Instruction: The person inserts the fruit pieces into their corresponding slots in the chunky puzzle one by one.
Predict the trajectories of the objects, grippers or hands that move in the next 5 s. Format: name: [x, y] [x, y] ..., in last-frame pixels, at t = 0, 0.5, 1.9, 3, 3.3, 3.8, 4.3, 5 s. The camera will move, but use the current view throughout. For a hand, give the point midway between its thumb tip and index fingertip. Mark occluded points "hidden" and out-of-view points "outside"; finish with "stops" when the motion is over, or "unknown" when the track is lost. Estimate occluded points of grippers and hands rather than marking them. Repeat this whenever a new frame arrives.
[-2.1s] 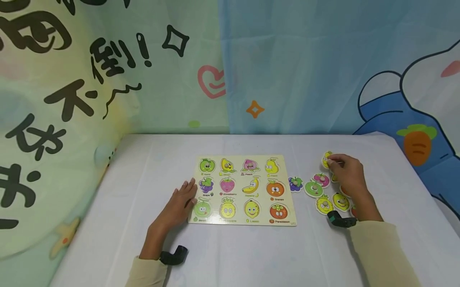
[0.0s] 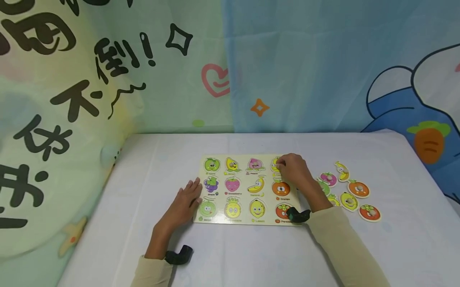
purple grape puzzle piece: [301, 184] [301, 184] [301, 184] [301, 184] [303, 182] [295, 176] [282, 173] [255, 165]
right hand: [284, 163] [284, 162] [309, 170] [308, 181] [313, 179] [305, 174] [291, 171] [265, 164]

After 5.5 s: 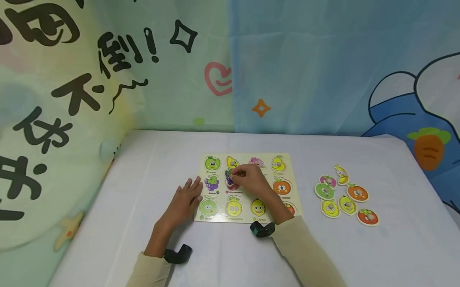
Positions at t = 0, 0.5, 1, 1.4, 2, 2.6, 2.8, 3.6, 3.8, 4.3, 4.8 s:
purple grape puzzle piece: [229, 178] [216, 182] stops
right hand: [240, 175] [228, 180] [223, 179] [222, 180] [221, 180] [224, 178] [229, 174] [275, 167] [282, 166] [301, 166] [324, 169]

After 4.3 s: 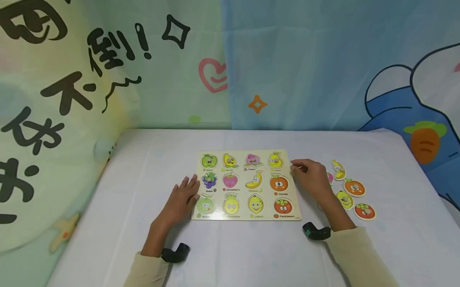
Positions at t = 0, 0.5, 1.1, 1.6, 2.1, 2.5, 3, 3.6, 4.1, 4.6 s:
pink strawberry puzzle piece: [330, 178] [330, 178] [330, 178] [322, 174] [319, 165] [314, 165] [289, 163] [250, 168] [235, 176] [231, 179]
right hand: [298, 163] [321, 165] [332, 172] [329, 172] [327, 164] [322, 161] [297, 159] [259, 166] [245, 173] [241, 175]

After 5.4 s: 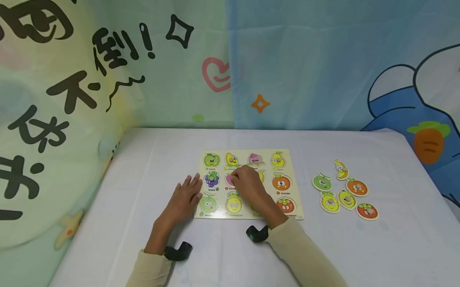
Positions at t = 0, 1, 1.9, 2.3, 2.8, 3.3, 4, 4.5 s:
right hand: [240, 175] [240, 176] [255, 168] [277, 160] [305, 157] [330, 161] [351, 164] [346, 167]

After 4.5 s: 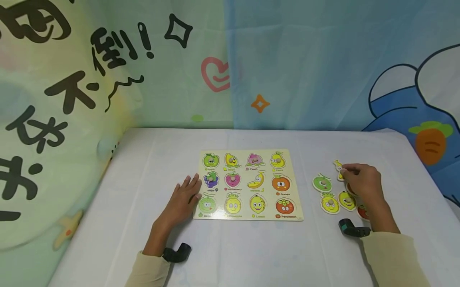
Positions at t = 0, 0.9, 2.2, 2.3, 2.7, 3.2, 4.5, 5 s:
yellow banana puzzle piece: [340, 170] [317, 164] [263, 178] [262, 178] [258, 180] stops
right hand: [347, 167] [324, 163] [273, 177] [271, 178] [267, 179] stops

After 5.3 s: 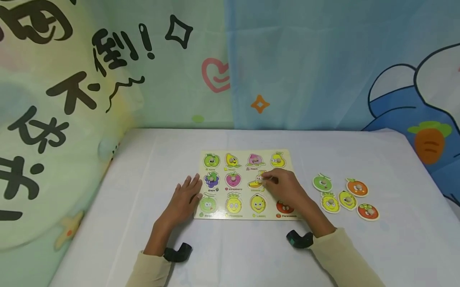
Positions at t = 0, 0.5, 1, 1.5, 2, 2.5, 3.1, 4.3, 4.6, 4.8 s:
orange fruit puzzle piece: [357, 187] [357, 187] [357, 187] [357, 187] [357, 187] [354, 186] [354, 187] [324, 177] [310, 179] [303, 179]
right hand: [270, 178] [292, 169] [321, 169] [356, 172] [365, 186] [361, 183] [359, 183] [330, 173] [316, 176] [309, 176]

